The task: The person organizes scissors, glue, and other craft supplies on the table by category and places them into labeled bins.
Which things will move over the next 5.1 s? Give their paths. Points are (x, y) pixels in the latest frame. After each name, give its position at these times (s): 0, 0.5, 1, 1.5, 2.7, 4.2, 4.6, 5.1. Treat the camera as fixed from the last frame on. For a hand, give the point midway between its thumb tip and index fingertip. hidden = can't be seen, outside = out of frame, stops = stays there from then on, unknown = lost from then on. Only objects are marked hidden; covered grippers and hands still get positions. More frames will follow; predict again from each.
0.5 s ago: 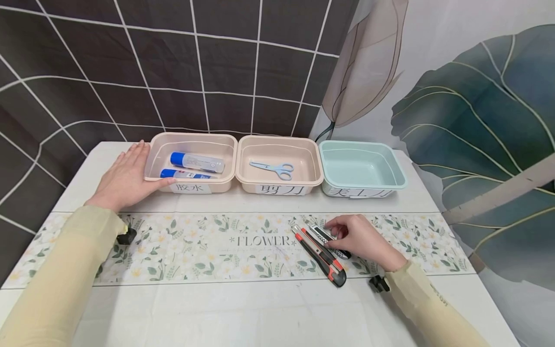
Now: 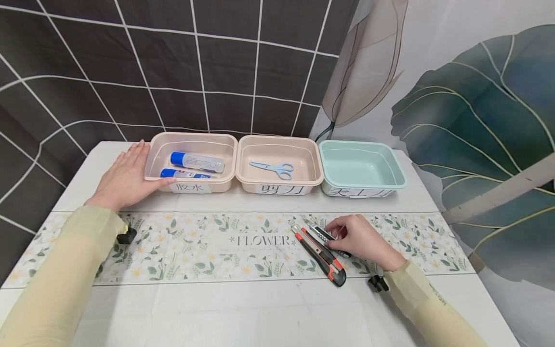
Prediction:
small black and silver utility knife: (329, 240) (327, 232) (333, 225) (351, 203) (353, 163) (346, 174) stops
right hand: (331, 239) (333, 236) (339, 229) (353, 204) (358, 164) (365, 150) (367, 150) (369, 157)

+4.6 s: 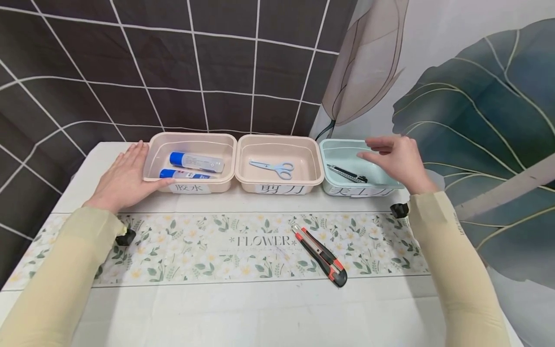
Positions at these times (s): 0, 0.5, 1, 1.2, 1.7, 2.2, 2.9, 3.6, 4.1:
right hand: (368, 149) (370, 156) (360, 168) (353, 170) (342, 183) (332, 198) (322, 216) (313, 239) (314, 248)

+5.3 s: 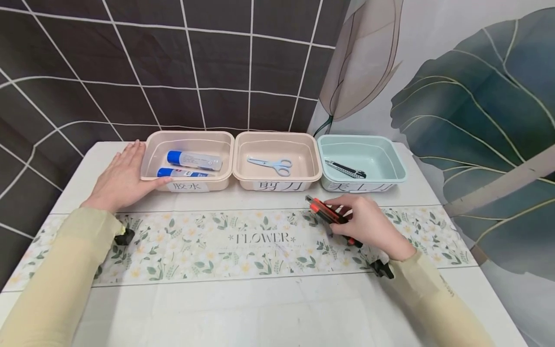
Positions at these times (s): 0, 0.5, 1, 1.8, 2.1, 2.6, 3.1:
large red and black utility knife: (335, 221) (355, 185) (372, 149) (361, 158) (354, 166) stops
right hand: (332, 216) (355, 178) (372, 144) (361, 152) (358, 153) (363, 134) (361, 117)

